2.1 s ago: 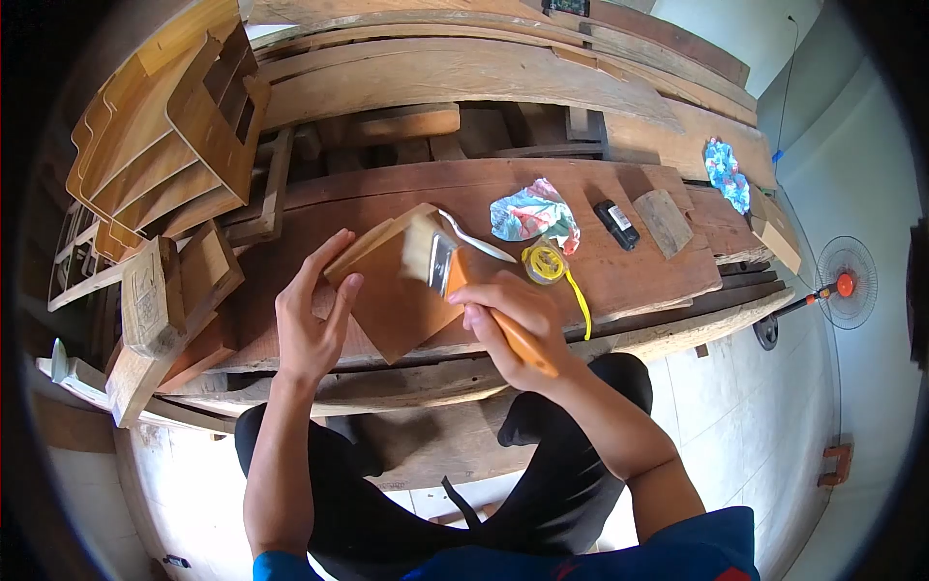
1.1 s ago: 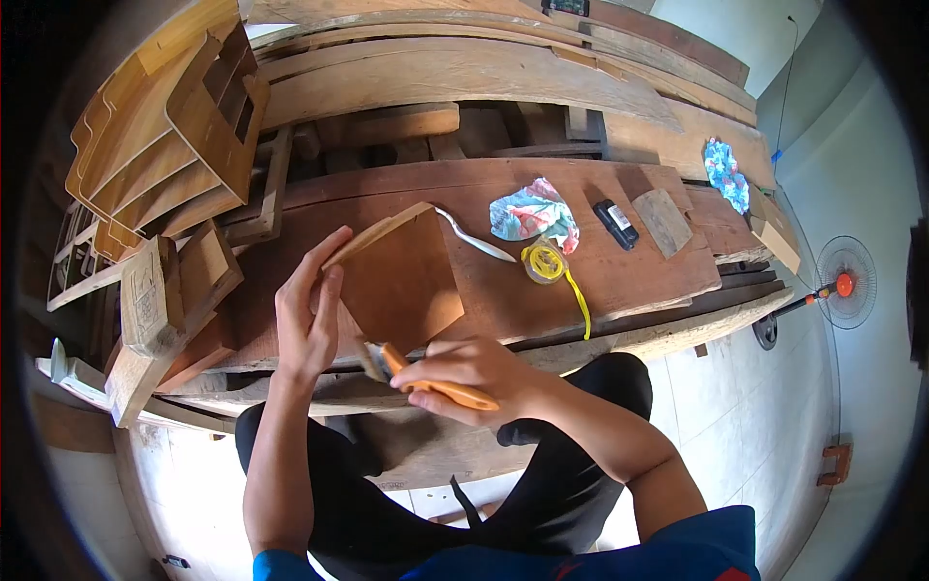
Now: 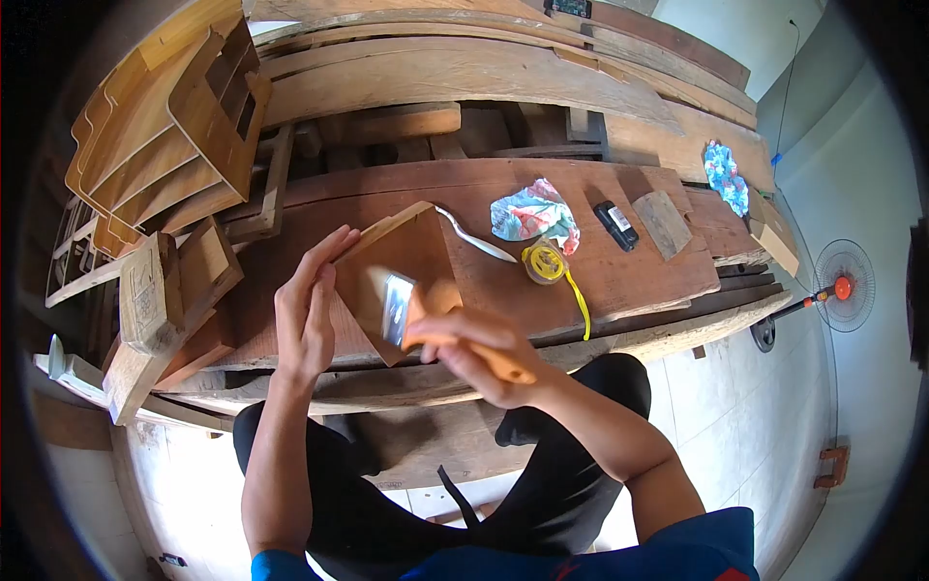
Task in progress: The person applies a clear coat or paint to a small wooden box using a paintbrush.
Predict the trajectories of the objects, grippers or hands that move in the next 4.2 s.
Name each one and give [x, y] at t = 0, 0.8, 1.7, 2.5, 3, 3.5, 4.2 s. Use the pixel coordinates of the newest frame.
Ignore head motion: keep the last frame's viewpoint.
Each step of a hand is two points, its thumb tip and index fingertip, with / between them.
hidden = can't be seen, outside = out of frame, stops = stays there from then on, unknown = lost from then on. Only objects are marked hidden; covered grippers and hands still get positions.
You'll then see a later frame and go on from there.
orange-handled paintbrush: [425, 322] [418, 323] [411, 326] [433, 295] [415, 318] [433, 300] [419, 348]
left hand: [324, 263]/[345, 230] [324, 272]/[345, 230] [318, 271]/[337, 230] [327, 267]/[333, 218] stops
right hand: [439, 357]/[421, 326] [439, 350]/[431, 317] [425, 345]/[422, 315] [440, 334]/[437, 304] [433, 344]/[428, 307] [445, 331]/[442, 301] [435, 358]/[427, 333]

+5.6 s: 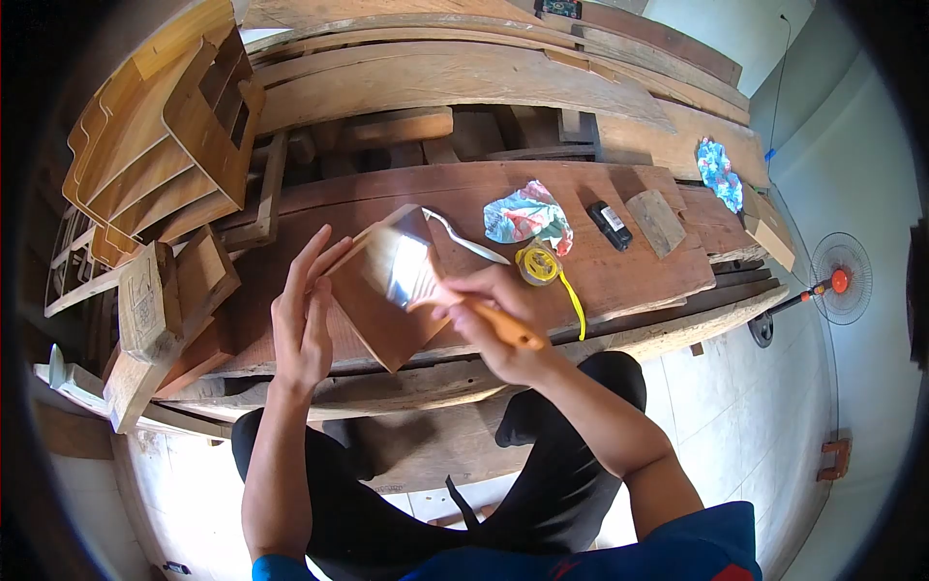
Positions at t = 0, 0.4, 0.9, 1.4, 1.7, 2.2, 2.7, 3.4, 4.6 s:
orange-handled paintbrush: [441, 290] [426, 302] [409, 349] [437, 291] [414, 329] [461, 264] [446, 294] [455, 281] [444, 305]
left hand: [322, 275]/[327, 226] [320, 276]/[328, 227] [320, 276]/[329, 227] [324, 279]/[331, 229] [323, 275]/[330, 228] [339, 276]/[333, 232] [344, 280]/[338, 238] [345, 283]/[346, 248] [346, 283]/[348, 249]
right hand: [443, 321]/[443, 293] [436, 334]/[435, 303] [426, 362]/[418, 331] [440, 333]/[438, 303] [434, 346]/[427, 321] [459, 306]/[458, 283] [458, 317]/[448, 298] [459, 314]/[452, 292] [457, 325]/[449, 306]

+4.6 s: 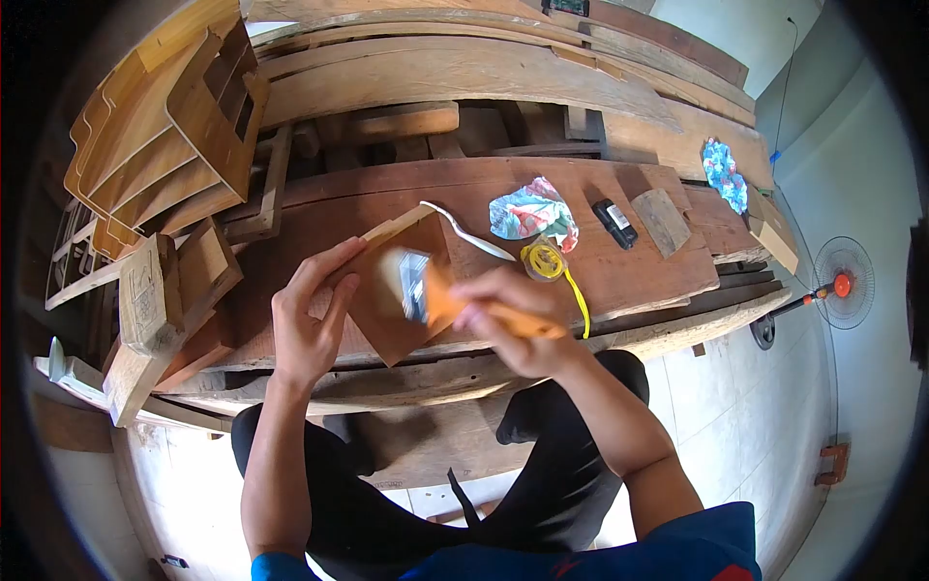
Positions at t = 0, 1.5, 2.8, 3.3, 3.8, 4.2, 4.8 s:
orange-handled paintbrush: [450, 301] [416, 337] [411, 368] [407, 381] [414, 377] [427, 371] [446, 307]
left hand: [350, 277]/[353, 242] [347, 277]/[352, 242] [340, 272]/[346, 241] [337, 270]/[342, 239] [335, 265]/[340, 239] [333, 260]/[333, 235] [329, 277]/[340, 247]
right hand: [463, 321]/[455, 302] [446, 348]/[433, 327] [425, 380]/[416, 364] [424, 398]/[414, 382] [442, 378]/[431, 367] [436, 380]/[436, 370] [465, 315]/[451, 304]

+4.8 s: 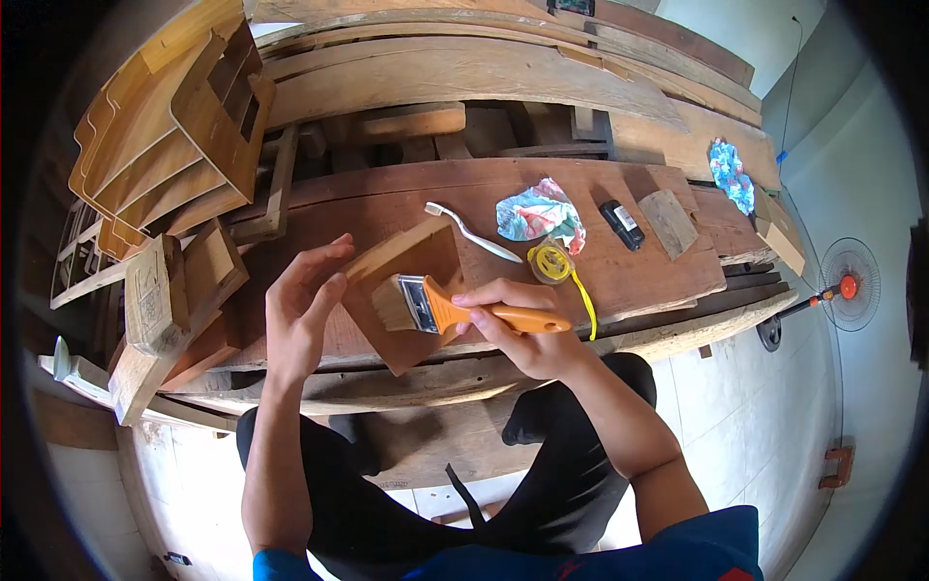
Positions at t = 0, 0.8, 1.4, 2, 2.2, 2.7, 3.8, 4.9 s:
orange-handled paintbrush: [453, 309] [460, 298] [485, 290] [489, 274] [484, 298] [484, 306] [483, 294] [495, 300]
small wooden box: [404, 292] [400, 296] [417, 291] [425, 301] [429, 305] stops
left hand: [335, 279]/[347, 248] [357, 274]/[340, 244] [372, 311]/[349, 251] [407, 326]/[372, 276] [409, 330]/[377, 279] [408, 333]/[381, 283] [399, 330]/[380, 282] [411, 338]/[386, 283]
right hand: [472, 318]/[458, 307] [480, 306]/[467, 295] [508, 283]/[491, 278] [523, 275]/[495, 278] [521, 277]/[493, 279] [518, 296]/[493, 289] [518, 293]/[495, 285] [532, 278]/[516, 285]

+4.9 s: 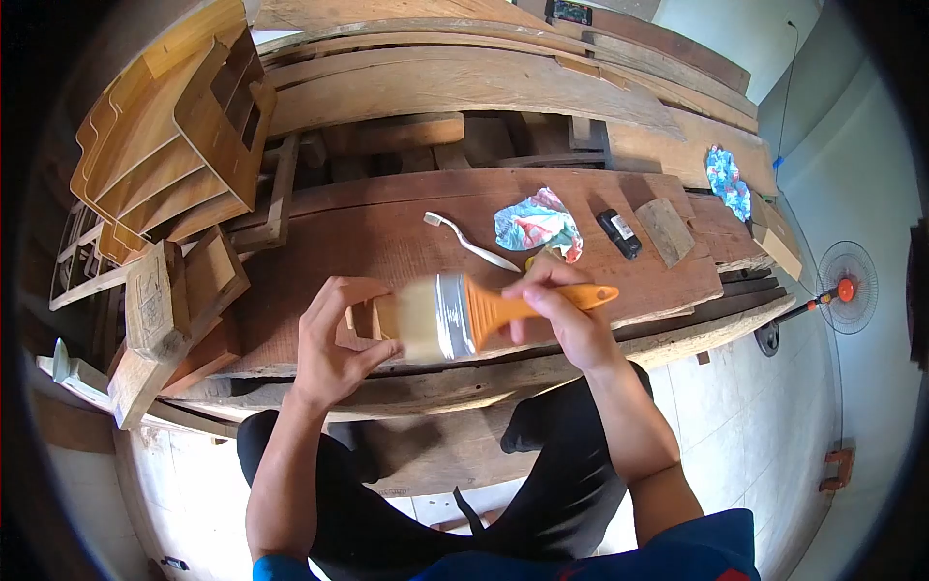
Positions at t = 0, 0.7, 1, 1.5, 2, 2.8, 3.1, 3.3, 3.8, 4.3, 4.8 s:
orange-handled paintbrush: [493, 309] [522, 319] [508, 305] [519, 309] [521, 293] [509, 303] [515, 318] [506, 303] [509, 293] [507, 305] [510, 302]
right hand: [529, 288]/[514, 295] [549, 271]/[532, 294] [547, 264]/[532, 285] [553, 260]/[539, 280] [552, 261]/[545, 284] [548, 270]/[527, 280] [544, 270]/[525, 291] [544, 269]/[524, 288] stops

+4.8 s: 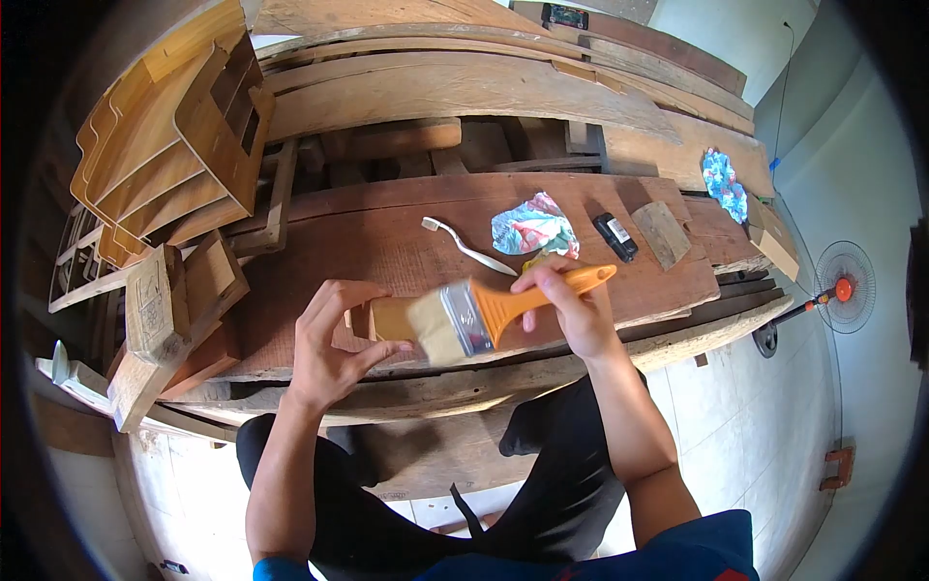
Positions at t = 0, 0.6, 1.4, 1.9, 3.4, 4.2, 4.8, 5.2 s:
orange-handled paintbrush: [507, 305] [498, 279] [502, 272] [497, 278] [516, 336] [477, 299] [497, 269] [482, 287]
small wooden box: [430, 318] [433, 317] [429, 302] [426, 300] [413, 294] [415, 300] stops
left hand: [411, 349]/[383, 295] [411, 349]/[385, 295] [402, 334]/[366, 279] [396, 326]/[366, 269] [373, 306]/[356, 253] [376, 306]/[359, 252] [375, 313]/[371, 259] [376, 307]/[371, 260]
right hand: [540, 272]/[518, 286] [541, 274]/[516, 282] [542, 262]/[516, 274] [537, 266]/[510, 277] [533, 301]/[521, 315] [513, 314]/[499, 309] [539, 273]/[520, 265] [522, 298]/[505, 288]

